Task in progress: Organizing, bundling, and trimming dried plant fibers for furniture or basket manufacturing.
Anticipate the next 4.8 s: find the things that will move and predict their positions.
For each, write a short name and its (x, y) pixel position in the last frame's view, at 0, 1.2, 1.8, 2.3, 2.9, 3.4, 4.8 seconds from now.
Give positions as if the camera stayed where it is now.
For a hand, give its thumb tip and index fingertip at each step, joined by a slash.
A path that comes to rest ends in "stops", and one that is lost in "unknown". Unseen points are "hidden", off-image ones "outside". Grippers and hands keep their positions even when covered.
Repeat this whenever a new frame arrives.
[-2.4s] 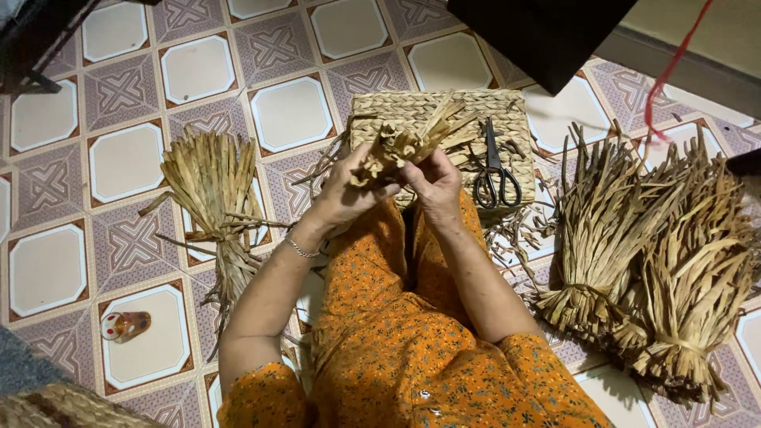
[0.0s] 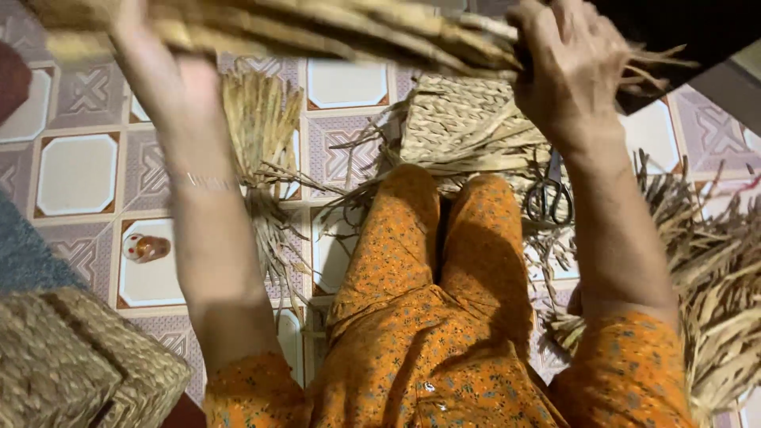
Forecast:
black scissors: (552, 184) (552, 184) (552, 184) (556, 175) (556, 173) (610, 231) (564, 219)
long bunch of dried fibers: (345, 29) (457, 185) (448, 161) (452, 154) (445, 156) (443, 164) (441, 162)
left hand: (159, 12)/outside (472, 224)/(491, 125) (475, 173)/(475, 168) (476, 167)/(470, 160) (472, 149)/(463, 159) (485, 162)/(478, 149) (470, 160)/(462, 167)
right hand: (534, 42)/(520, 25) (478, 182)/(477, 174) (619, 150)/(648, 119) (544, 199)/(563, 189) (549, 196)/(570, 188) (607, 238)/(602, 214) (565, 234)/(555, 208)

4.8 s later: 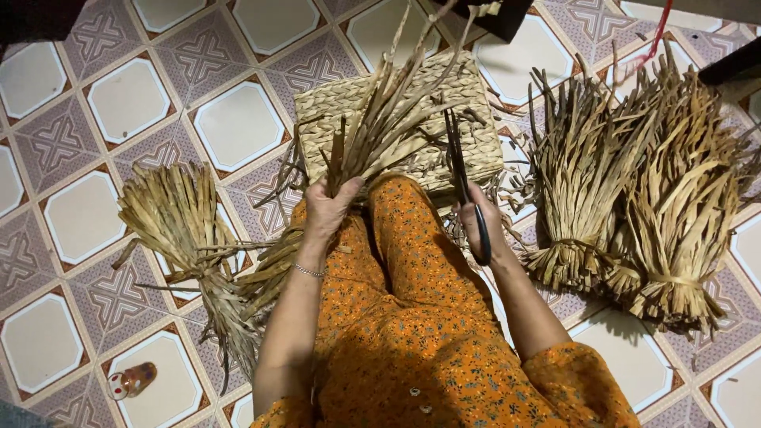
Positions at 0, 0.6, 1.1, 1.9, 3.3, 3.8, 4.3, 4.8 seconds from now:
black scissors: (463, 190) (470, 182) (495, 167) (509, 169) (452, 189) (440, 212) (437, 205) (441, 201)
long bunch of dried fibers: (333, 196) (331, 197) (333, 200) (331, 206) (339, 210) (331, 214) stops
left hand: (356, 181)/(356, 189) (344, 181)/(344, 203) (349, 187)/(343, 211) (363, 201)/(359, 195) (370, 203)/(368, 195) (352, 188)/(358, 193) (344, 186)/(349, 206) (345, 188)/(349, 207)
right hand: (470, 203)/(458, 179) (478, 196)/(456, 184) (499, 183)/(477, 181) (518, 198)/(489, 174) (458, 204)/(446, 194) (448, 223)/(444, 232) (446, 220)/(436, 200) (444, 215)/(438, 217)

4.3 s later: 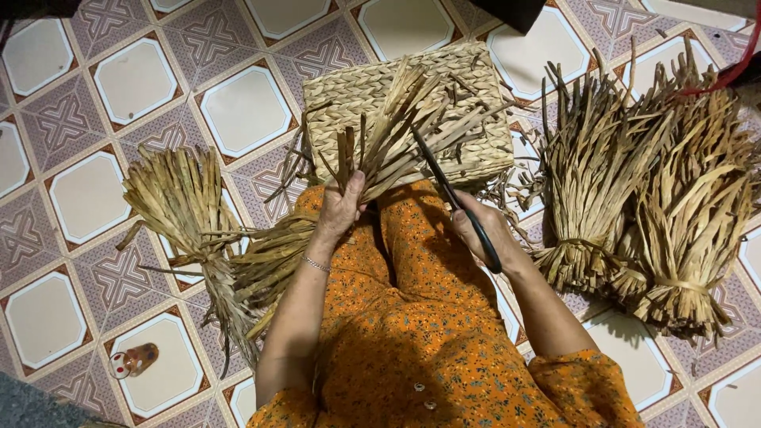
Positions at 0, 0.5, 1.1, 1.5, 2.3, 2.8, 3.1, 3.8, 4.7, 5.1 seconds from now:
black scissors: (454, 200) (458, 196) (452, 190) (457, 204) (432, 209) (429, 197) (428, 197) (449, 197) (443, 202) (441, 204)
left hand: (359, 175)/(362, 195) (360, 176)/(362, 197) (370, 182)/(370, 183) (370, 180)/(372, 178) (385, 196)/(374, 183) (387, 197)/(385, 194) (387, 198)/(385, 190) (365, 183)/(369, 193) (370, 193)/(370, 201) (367, 187)/(370, 189)
right hand: (463, 215)/(451, 194) (460, 210)/(452, 212) (455, 206)/(449, 200) (453, 215)/(452, 191) (446, 227)/(427, 212) (432, 219)/(431, 193) (430, 223)/(432, 189) (459, 208)/(434, 210) (467, 211)/(426, 204) (468, 213)/(423, 207)

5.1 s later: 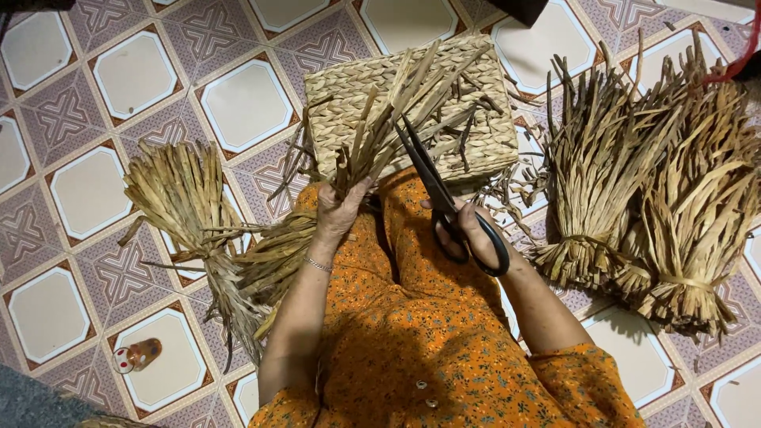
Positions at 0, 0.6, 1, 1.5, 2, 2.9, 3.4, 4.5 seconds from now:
black scissors: (442, 200) (448, 185) (450, 180) (492, 160) (505, 149) (434, 128) (434, 137) (434, 137)
long bunch of dried fibers: (340, 202) (346, 204) (345, 204) (336, 198) (338, 191) (237, 151) (374, 169) (421, 202)
left hand: (367, 183)/(370, 184) (372, 187)/(369, 201) (371, 190)/(369, 202) (364, 188)/(361, 188) (358, 174)/(362, 180) (308, 125)/(303, 130) (446, 158)/(441, 147) (354, 216)/(362, 198)
right hand: (470, 208)/(425, 202) (475, 197)/(423, 190) (459, 195)/(435, 188) (505, 171)/(482, 156) (511, 161)/(481, 161) (444, 147)/(441, 128) (423, 195)/(414, 144) (539, 186)/(535, 177)

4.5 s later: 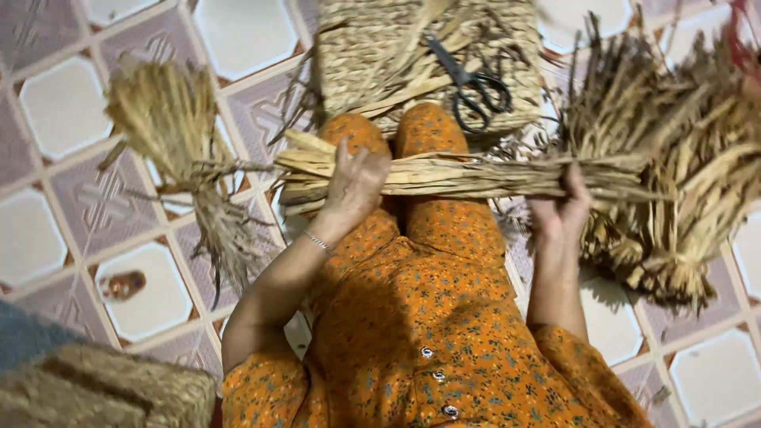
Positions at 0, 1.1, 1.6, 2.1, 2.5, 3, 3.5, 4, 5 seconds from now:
black scissors: (464, 81) (464, 81) (464, 81) (464, 81) (464, 81) (464, 81) (447, 108) (455, 118) (512, 111)
long bunch of dried fibers: (458, 176) (641, 211) (634, 319) (571, 359) (583, 354) (578, 298) (578, 298) (578, 298) hidden
small bunch of short dried fibers: (398, 71) (398, 71) (398, 71) (398, 71) (398, 71) (398, 71) (398, 71) (369, 115) (202, 34)
left hand: (371, 179)/(383, 161) (434, 202)/(474, 155) (432, 178)/(451, 143) (415, 167)/(429, 140) (411, 160)/(423, 134) (388, 125)/(387, 89) (400, 149)/(364, 83) (368, 126)/(365, 109) (194, 39)/(216, 1)
right hand: (576, 165)/(573, 154) (523, 211)/(509, 202) (579, 327)/(591, 320) (540, 365)/(548, 351) (528, 339)/(556, 319) (528, 256)/(537, 250) (460, 147)/(474, 122) (463, 148)/(476, 137) (508, 136)/(522, 132)

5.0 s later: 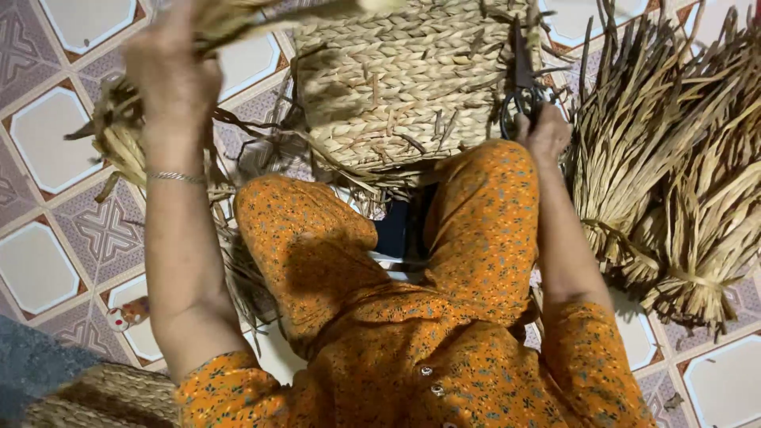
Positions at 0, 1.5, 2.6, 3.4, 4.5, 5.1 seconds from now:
black scissors: (523, 86) (491, 54) stops
small bunch of short dried fibers: (202, 30) (325, 26) outside (356, 72) (317, 66) (282, 93)
left hand: (194, 36)/outside outside (429, 18)/(431, 4) (313, 65)/(345, 76) (339, 79)/(349, 84) (314, 96)/(321, 102)
right hand: (520, 112)/(535, 107) (408, 99)/(397, 55) (407, 30)/(417, 29) (418, 62)/(404, 55) (443, 64)/(429, 53) (447, 55)/(446, 43)

